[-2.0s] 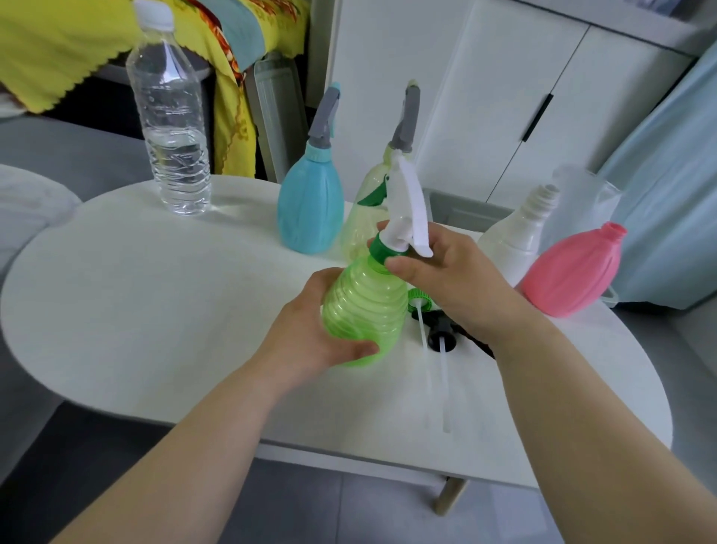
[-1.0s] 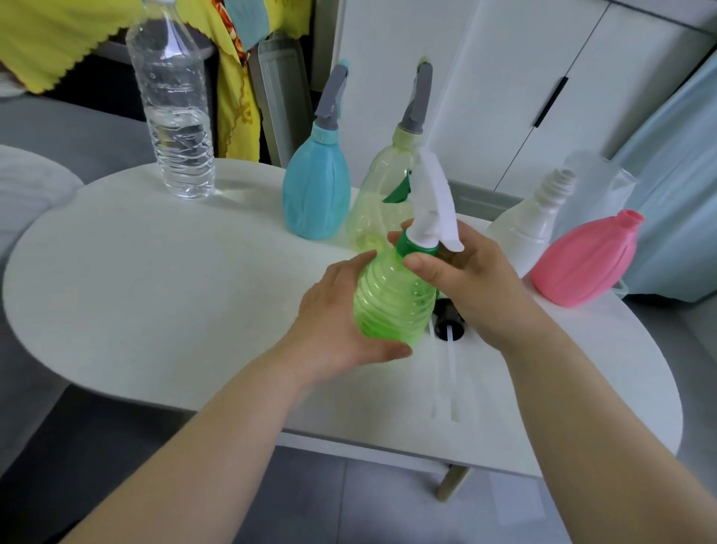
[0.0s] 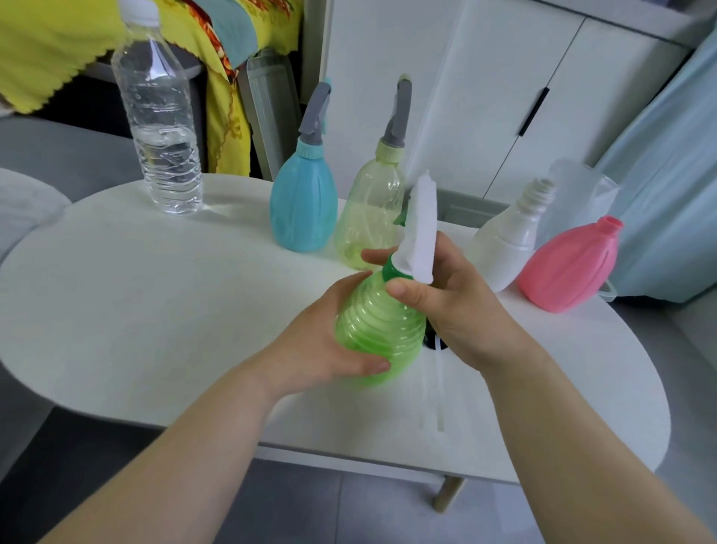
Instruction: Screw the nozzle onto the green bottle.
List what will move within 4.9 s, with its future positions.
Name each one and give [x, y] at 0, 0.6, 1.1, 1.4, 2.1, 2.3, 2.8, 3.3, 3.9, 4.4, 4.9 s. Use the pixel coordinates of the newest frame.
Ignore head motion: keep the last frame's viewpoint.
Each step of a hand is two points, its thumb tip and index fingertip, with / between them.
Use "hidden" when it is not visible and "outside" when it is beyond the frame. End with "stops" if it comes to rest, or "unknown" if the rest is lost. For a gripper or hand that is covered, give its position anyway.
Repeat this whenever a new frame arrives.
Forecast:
green ribbed bottle: [380, 324] [386, 315] [385, 317] [390, 313] [381, 312] [384, 310] [379, 311] [384, 322] [376, 312] [452, 237] [426, 232]
white spray nozzle with green trigger: [418, 233] [418, 219] [423, 220] [422, 217] [412, 216] [409, 216] [410, 217] [421, 215] [427, 214] [512, 124] [456, 150]
left hand: [394, 371]/[386, 279] [401, 360]/[383, 272] [402, 359]/[396, 278] [402, 358]/[387, 270] [401, 354]/[382, 266] [400, 356]/[384, 267] [396, 359]/[375, 264] [396, 379]/[391, 293] [395, 362]/[362, 262] [352, 322]/[341, 281] [352, 325]/[342, 285]
right hand: [387, 289]/[383, 257] [383, 272]/[385, 247] [383, 264]/[419, 253] [404, 265]/[398, 246] [379, 256]/[421, 243] [396, 258]/[399, 250] [378, 262]/[385, 250] [371, 273]/[371, 265] [376, 253]/[380, 255] [468, 177]/[485, 163] [434, 181]/[456, 173]

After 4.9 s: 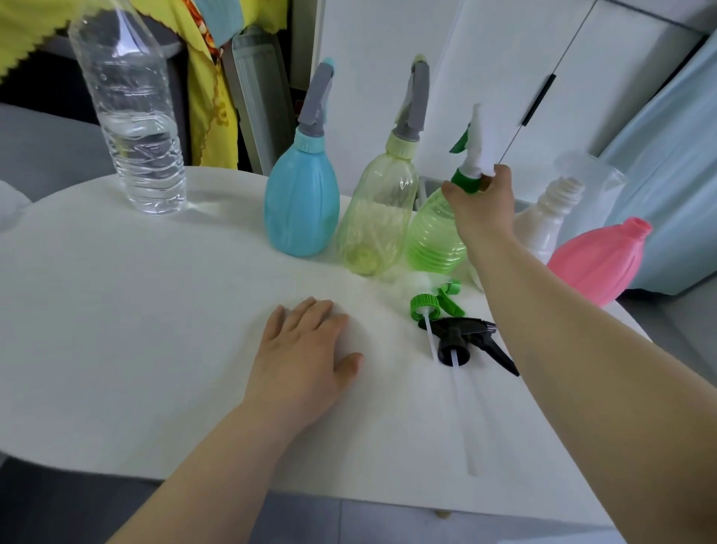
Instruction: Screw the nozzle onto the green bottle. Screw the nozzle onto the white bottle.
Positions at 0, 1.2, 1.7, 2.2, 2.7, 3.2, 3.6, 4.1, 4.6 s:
white bottle: [540, 228] [540, 228] [540, 228] [540, 228] [540, 228] [551, 245] [523, 252] [516, 284] [416, 346]
clear and green spray nozzle: [428, 294] [428, 294] [416, 294] [449, 273] [711, 311] outside outside outside outside
left hand: [360, 341]/[348, 295] [359, 341]/[340, 285] [361, 343]/[348, 292] [362, 336]/[349, 291] [377, 361]/[382, 335] [583, 233]/[559, 175] [568, 212]/[537, 195] [565, 248]/[564, 207] [473, 341]/[475, 307]
right hand: [449, 178]/[472, 168] [400, 292]/[437, 292] [409, 292]/[436, 284] [439, 274]/[448, 285] [648, 321]/[645, 310] [669, 337]/[679, 321] [698, 341]/[707, 325] outside outside

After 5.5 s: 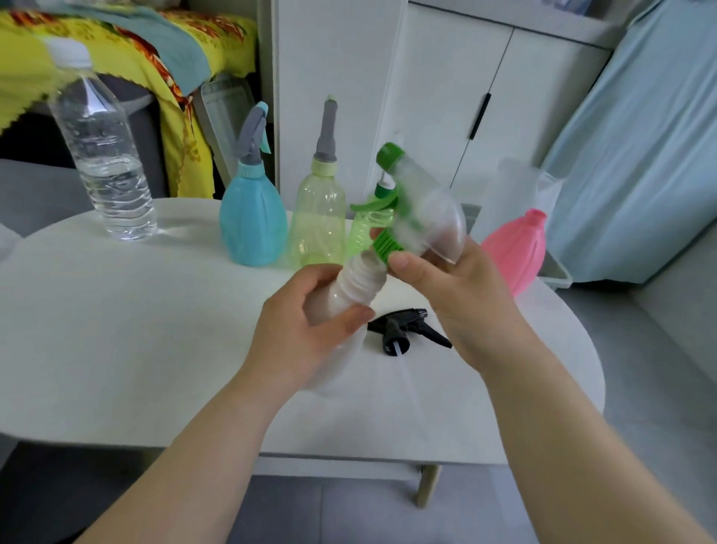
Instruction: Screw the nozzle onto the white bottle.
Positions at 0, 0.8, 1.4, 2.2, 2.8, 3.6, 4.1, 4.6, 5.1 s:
white bottle: [338, 323] [316, 317] [315, 316] [321, 308] [322, 305] [326, 307] [331, 305] [328, 310] [331, 315]
clear and green spray nozzle: [417, 210] [311, 202] [307, 202] [312, 201] [318, 198] [320, 199] [332, 199] [331, 198] [324, 195]
left hand: [374, 311]/[357, 279] [325, 314]/[314, 271] [328, 332]/[310, 279] [337, 343]/[300, 271] [338, 341]/[308, 277] [331, 345]/[304, 269] [337, 347]/[306, 272] [337, 353]/[303, 284] [337, 360]/[305, 281]
right hand: [382, 259]/[378, 229] [293, 265]/[300, 233] [304, 255]/[298, 227] [300, 253]/[314, 230] [293, 257]/[293, 223] [327, 246]/[314, 230] [310, 245]/[318, 223] [293, 250]/[298, 248] [289, 256]/[286, 251]

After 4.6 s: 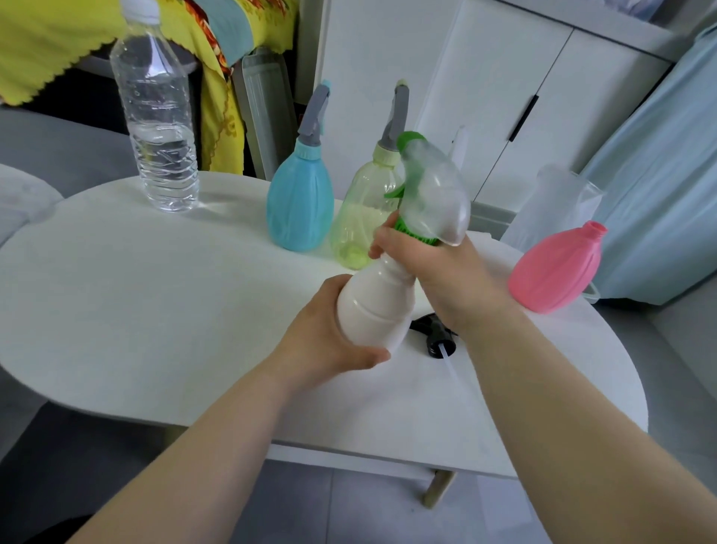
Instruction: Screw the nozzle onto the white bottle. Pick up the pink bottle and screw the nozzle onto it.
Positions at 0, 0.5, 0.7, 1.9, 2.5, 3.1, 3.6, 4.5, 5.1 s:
white bottle: [376, 305] [378, 310] [381, 308] [489, 247] stops
clear and green spray nozzle: [429, 191] [423, 187] [426, 190] [550, 163] stops
pink bottle: [557, 268] [557, 268] [557, 268] [557, 268] [557, 268] [557, 268] [557, 268] [613, 275] [567, 306]
black spray nozzle: [436, 333] [436, 333] [436, 333] [436, 333] [436, 333] [434, 324] [595, 311] outside outside
left hand: [391, 351]/[361, 276] [390, 358]/[364, 274] [393, 358]/[362, 280] [373, 328]/[366, 291] [374, 328]/[369, 291] [374, 329]/[367, 293] [391, 333]/[389, 303] [601, 284]/[570, 238] [568, 321]/[564, 266]
right hand: [373, 241]/[379, 240] [367, 246]/[368, 242] [371, 239]/[380, 246] [500, 197]/[523, 192] [502, 211]/[547, 197] [415, 338]/[449, 320] [591, 324]/[581, 320] outside outside

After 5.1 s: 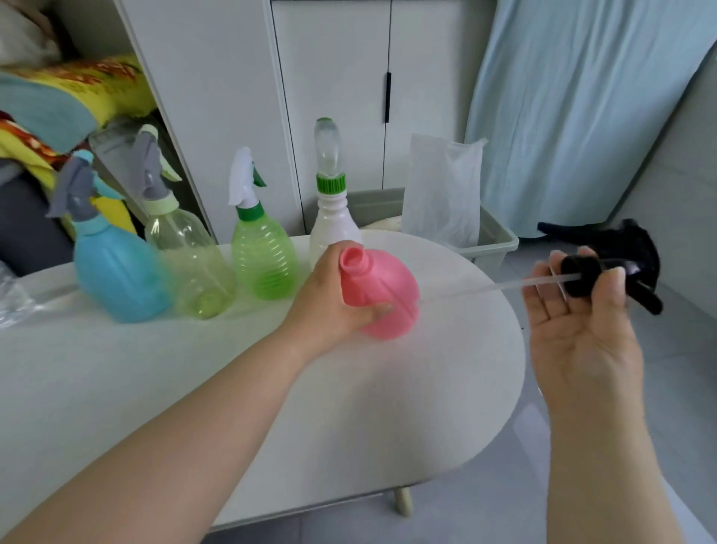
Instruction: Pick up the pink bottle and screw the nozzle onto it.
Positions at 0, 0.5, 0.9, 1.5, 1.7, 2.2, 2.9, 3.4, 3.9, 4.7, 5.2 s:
pink bottle: [380, 292] [451, 275] [581, 381] [581, 381] [581, 381] [581, 381] [581, 381] [581, 381] [581, 381] [624, 383] outside
black spray nozzle: [611, 258] [611, 286] [567, 247] [545, 256] [543, 254] [504, 256] [458, 294] stops
left hand: [392, 305]/[367, 251] [430, 274]/[394, 224] [445, 252]/[446, 231] [418, 265]/[424, 248] [416, 264]/[423, 251] [416, 271]/[424, 262] [421, 310]/[417, 290] [563, 368]/[569, 360] [569, 409]/[552, 386] [576, 407]/[550, 403] [693, 372]/[625, 335]
right hand: [605, 267]/[580, 255] [598, 286]/[578, 271] [565, 241]/[550, 235] [543, 251]/[531, 246] [542, 249]/[528, 245] [502, 257]/[490, 268] [479, 292]/[486, 290] [606, 384]/[598, 377] [645, 442]/[656, 419] [583, 424]/[612, 398] [631, 378]/[676, 335]

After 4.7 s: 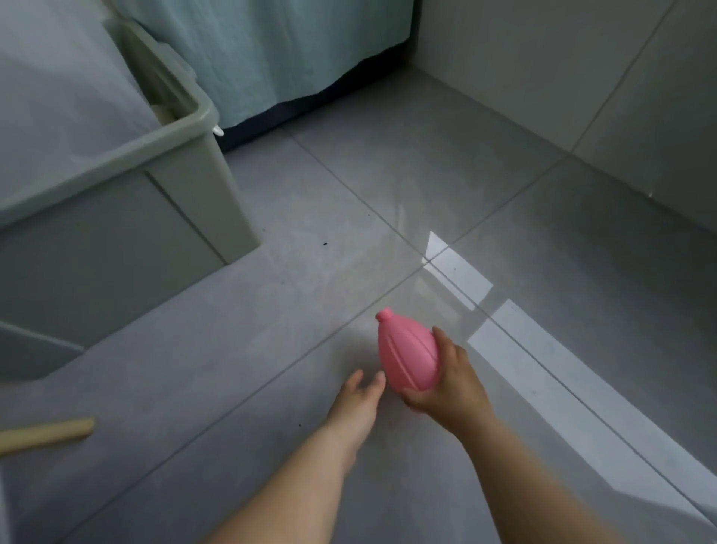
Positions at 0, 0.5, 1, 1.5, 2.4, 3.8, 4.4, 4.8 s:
left hand: [381, 370]/[358, 363] [467, 445]/[328, 308] unknown
right hand: [395, 391]/[432, 322] [328, 483]/[433, 276] unknown

